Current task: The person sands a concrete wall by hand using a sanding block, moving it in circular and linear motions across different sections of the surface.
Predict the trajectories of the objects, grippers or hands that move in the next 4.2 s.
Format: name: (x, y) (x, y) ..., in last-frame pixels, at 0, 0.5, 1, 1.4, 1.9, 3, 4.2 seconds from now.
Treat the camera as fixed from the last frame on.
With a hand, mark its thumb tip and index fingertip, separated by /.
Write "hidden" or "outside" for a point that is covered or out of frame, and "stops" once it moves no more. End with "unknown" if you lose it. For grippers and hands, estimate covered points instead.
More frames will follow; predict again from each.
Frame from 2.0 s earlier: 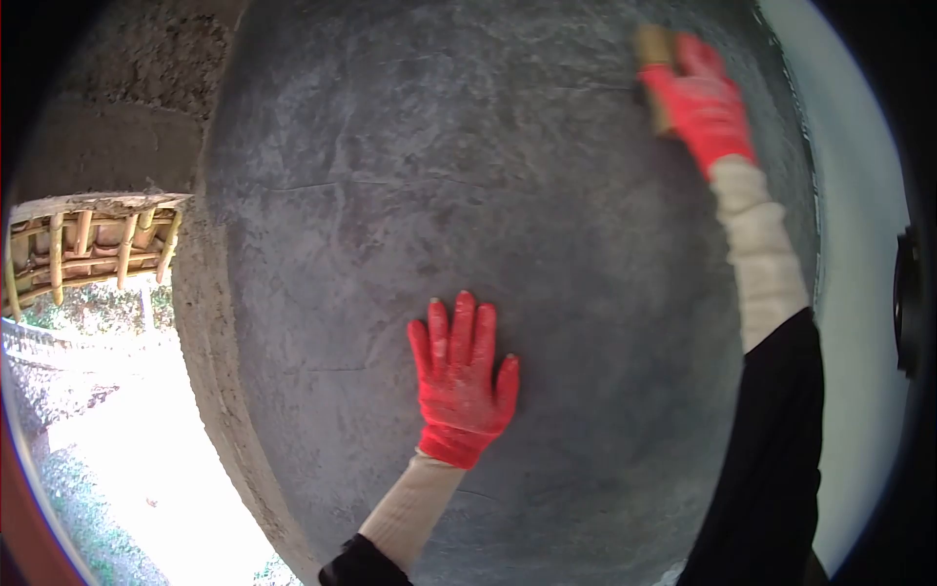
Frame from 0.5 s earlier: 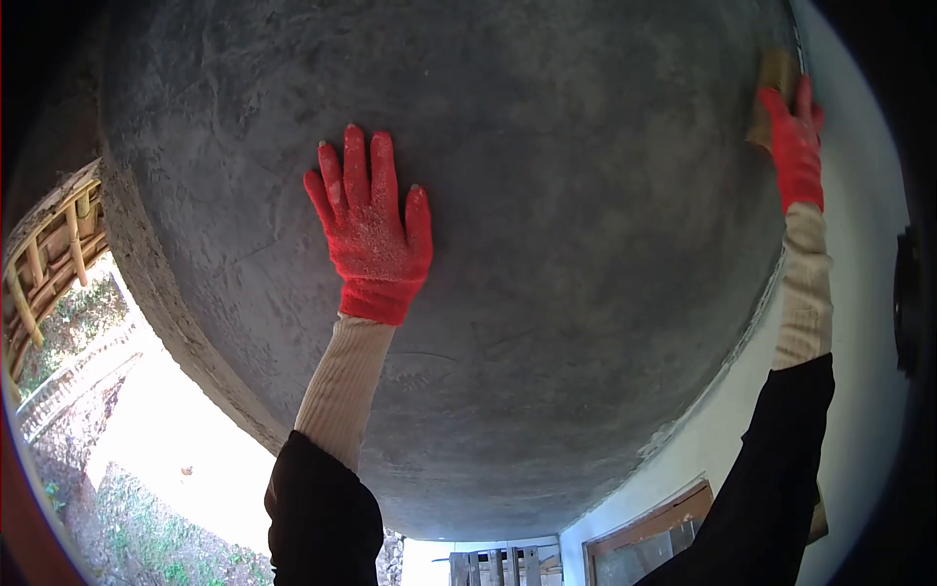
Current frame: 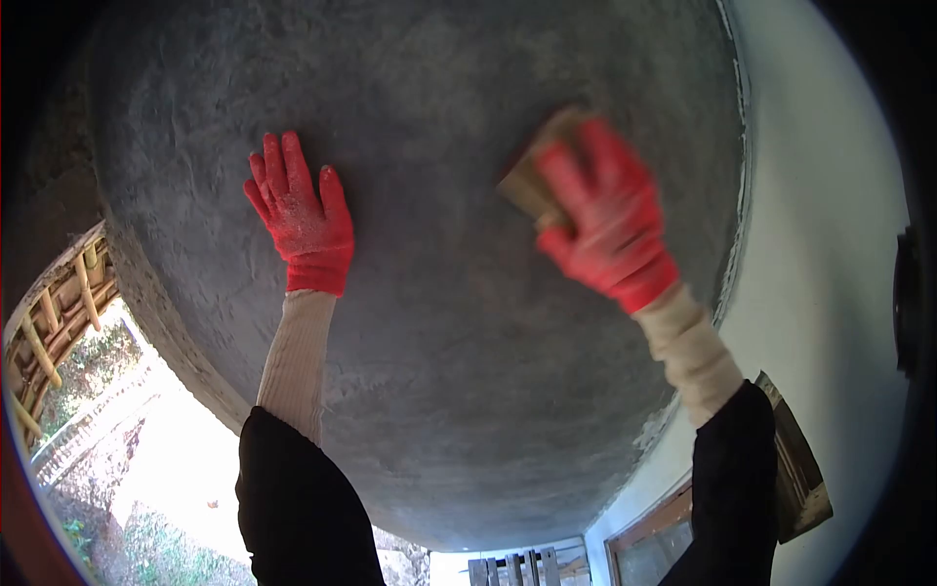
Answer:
tan sanding block: (556, 168) (530, 266) (585, 158) (665, 25) (498, 192) (518, 115) (524, 198)
right hand: (552, 216)/(547, 145) (530, 299)/(493, 254) (585, 208)/(585, 147) (643, 29)/outside (525, 231)/(473, 187) (522, 162)/(504, 92) (500, 237)/(519, 173)

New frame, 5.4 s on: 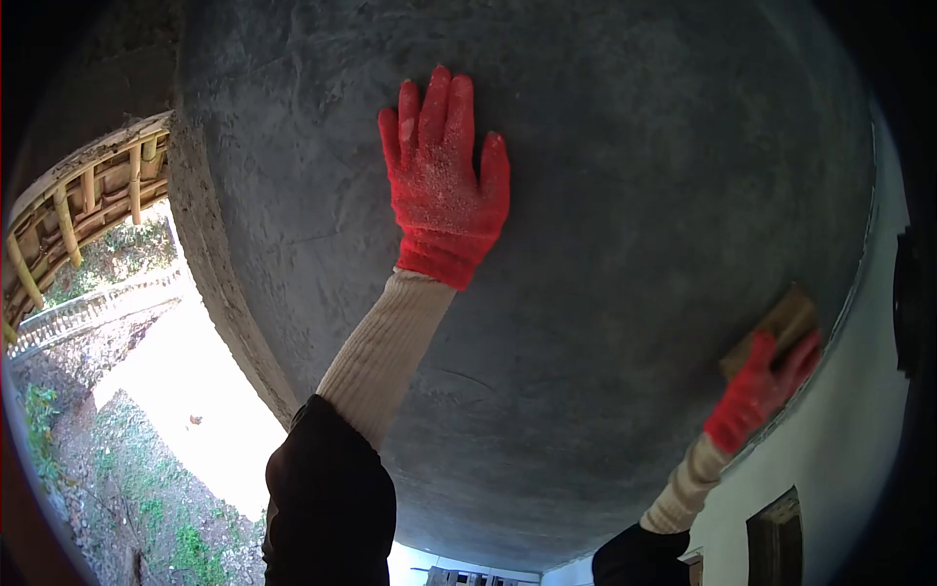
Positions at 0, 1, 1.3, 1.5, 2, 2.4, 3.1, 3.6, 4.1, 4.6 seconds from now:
tan sanding block: (770, 334) (639, 342) (767, 348) (563, 353) (730, 329) (770, 343) (800, 274) (708, 393) hidden hidden
right hand: (758, 327)/(812, 325) (605, 377)/(649, 336) (758, 333)/(808, 331) (565, 379)/(591, 336) (725, 331)/(777, 315) (762, 334)/(808, 326) (779, 266)/(834, 231) (687, 407)/(730, 374) unknown

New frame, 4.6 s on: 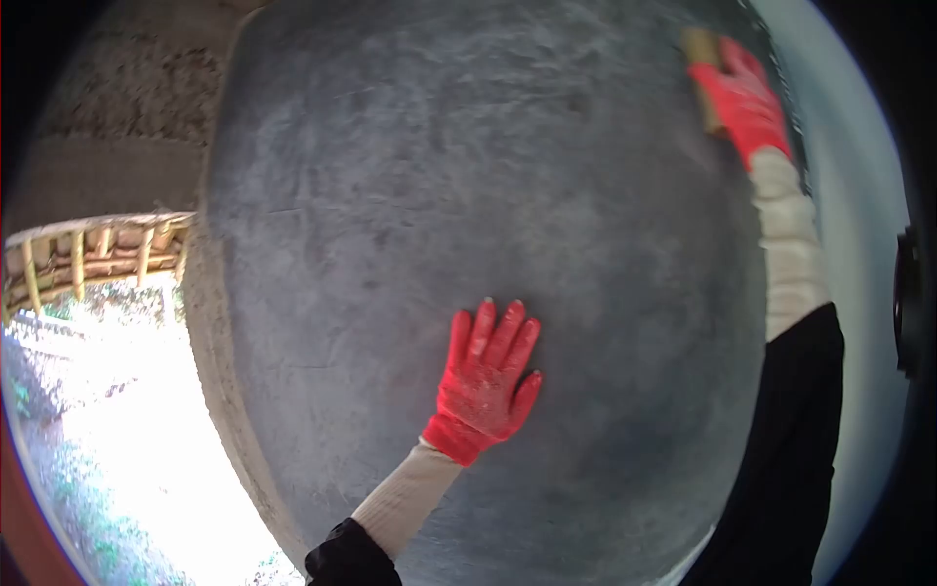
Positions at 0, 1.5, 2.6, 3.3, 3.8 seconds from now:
tan sanding block: (710, 82) (660, 97) (483, 270) (483, 286) (505, 313)
left hand: (537, 374)/(536, 323) (360, 310)/(338, 269) stops
right hand: (689, 63)/(716, 37) (632, 77)/(667, 41) (509, 302)/(486, 243) (500, 327)/(475, 260) (519, 352)/(513, 290)

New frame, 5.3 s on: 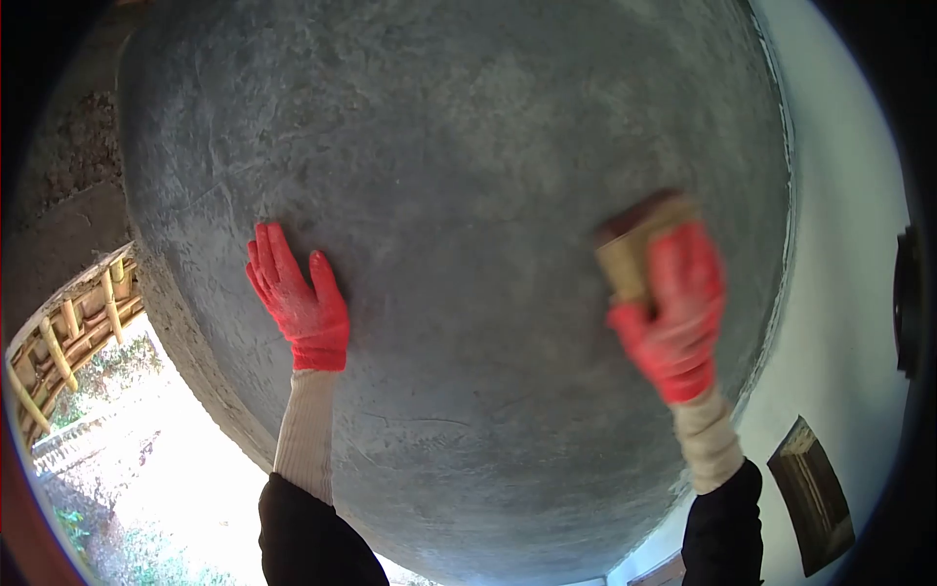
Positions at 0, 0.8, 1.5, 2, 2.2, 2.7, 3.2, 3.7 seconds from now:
tan sanding block: (650, 252) (498, 250) (397, 136) (302, 101) (379, 278) (329, 225) (284, 175) (375, 383)
right hand: (631, 297)/(660, 233) (523, 297)/(521, 221) (593, 84)/(579, 52) (581, 101)/(559, 70) (568, 107)/(549, 78) (545, 102)/(521, 74) (574, 106)/(553, 78) (576, 109)/(554, 78)

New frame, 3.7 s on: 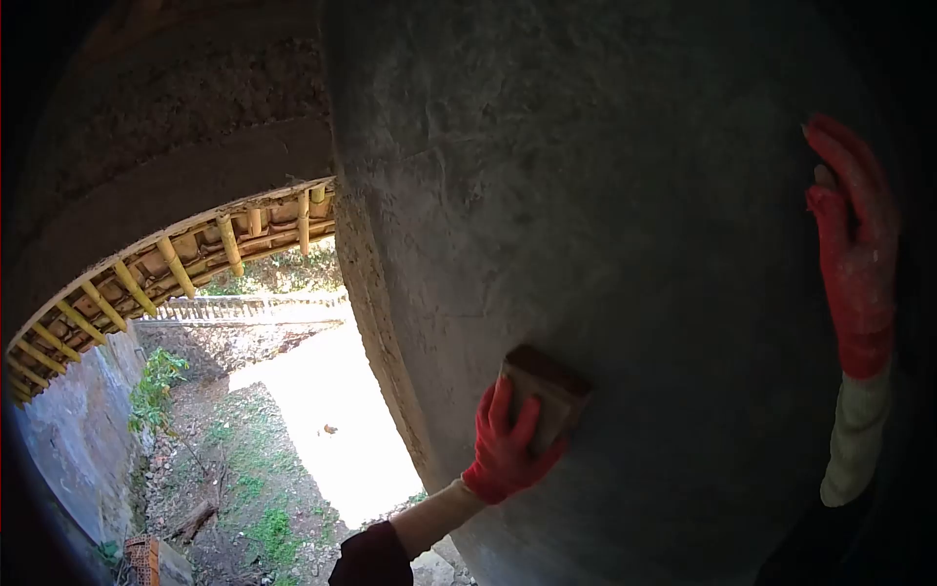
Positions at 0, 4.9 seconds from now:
tan sanding block: (539, 400) (389, 207)
left hand: (561, 421)/(534, 377) (407, 208)/(366, 169)

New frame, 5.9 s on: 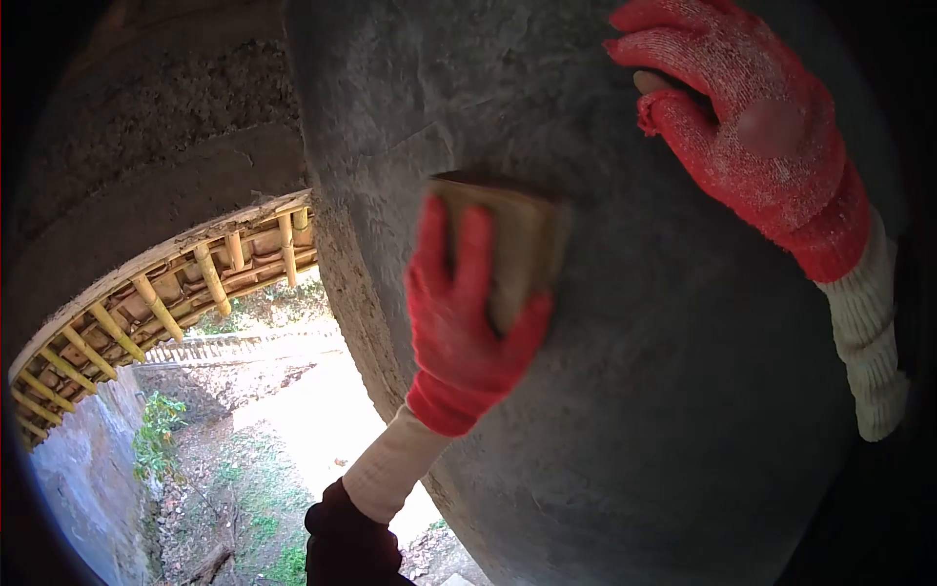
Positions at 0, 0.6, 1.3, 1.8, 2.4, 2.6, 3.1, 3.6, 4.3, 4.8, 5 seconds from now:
tan sanding block: (493, 252) (664, 277) hidden (880, 432) hidden hidden hidden hidden hidden hidden hidden
left hand: (537, 288)/(471, 199) (696, 334)/(648, 211) (855, 408)/(890, 322) (834, 167)/(808, 68) (830, 165)/(793, 68) (836, 166)/(800, 70) (845, 177)/(807, 79) stops
right hand: (662, 108)/(644, 70) (695, 434)/(725, 326) unknown

